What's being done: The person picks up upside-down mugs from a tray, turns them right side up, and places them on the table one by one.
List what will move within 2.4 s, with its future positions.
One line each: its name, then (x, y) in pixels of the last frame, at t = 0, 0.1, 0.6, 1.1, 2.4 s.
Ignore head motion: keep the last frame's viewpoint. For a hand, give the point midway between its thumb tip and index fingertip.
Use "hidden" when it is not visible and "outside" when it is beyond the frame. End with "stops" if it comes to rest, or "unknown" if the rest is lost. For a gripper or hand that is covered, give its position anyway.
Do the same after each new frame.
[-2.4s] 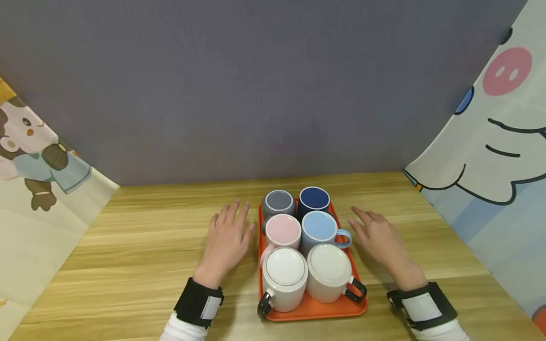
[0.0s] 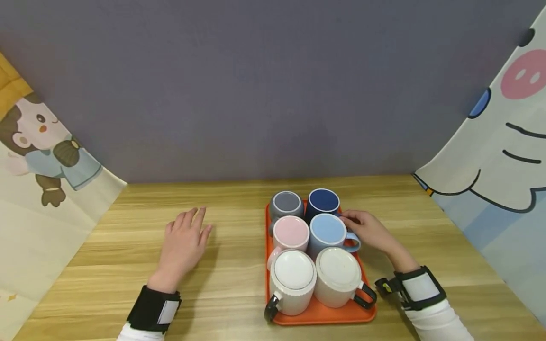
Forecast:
dark blue mug: (323, 205) (323, 205) (323, 203) (323, 200) (334, 169)
left hand: (208, 219) (206, 219) (206, 219) (217, 209) (275, 188)
right hand: (343, 222) (342, 222) (342, 221) (343, 213) (359, 186)

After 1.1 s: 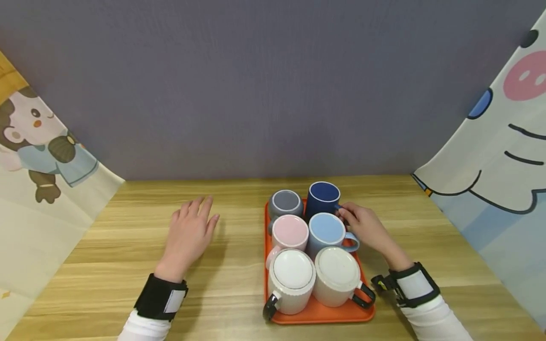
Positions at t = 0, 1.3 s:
dark blue mug: (322, 199) (335, 168)
left hand: (215, 208) (274, 187)
right hand: (343, 213) (359, 186)

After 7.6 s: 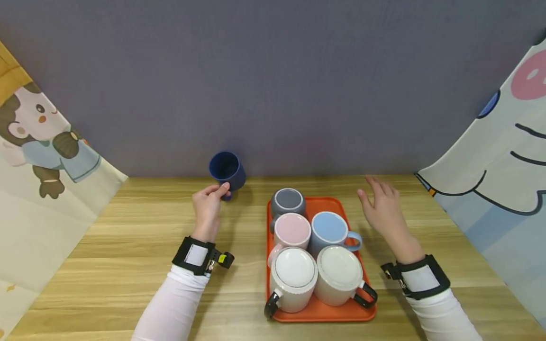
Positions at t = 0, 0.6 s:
dark blue mug: (227, 170) (215, 174)
left hand: (228, 185) (216, 186)

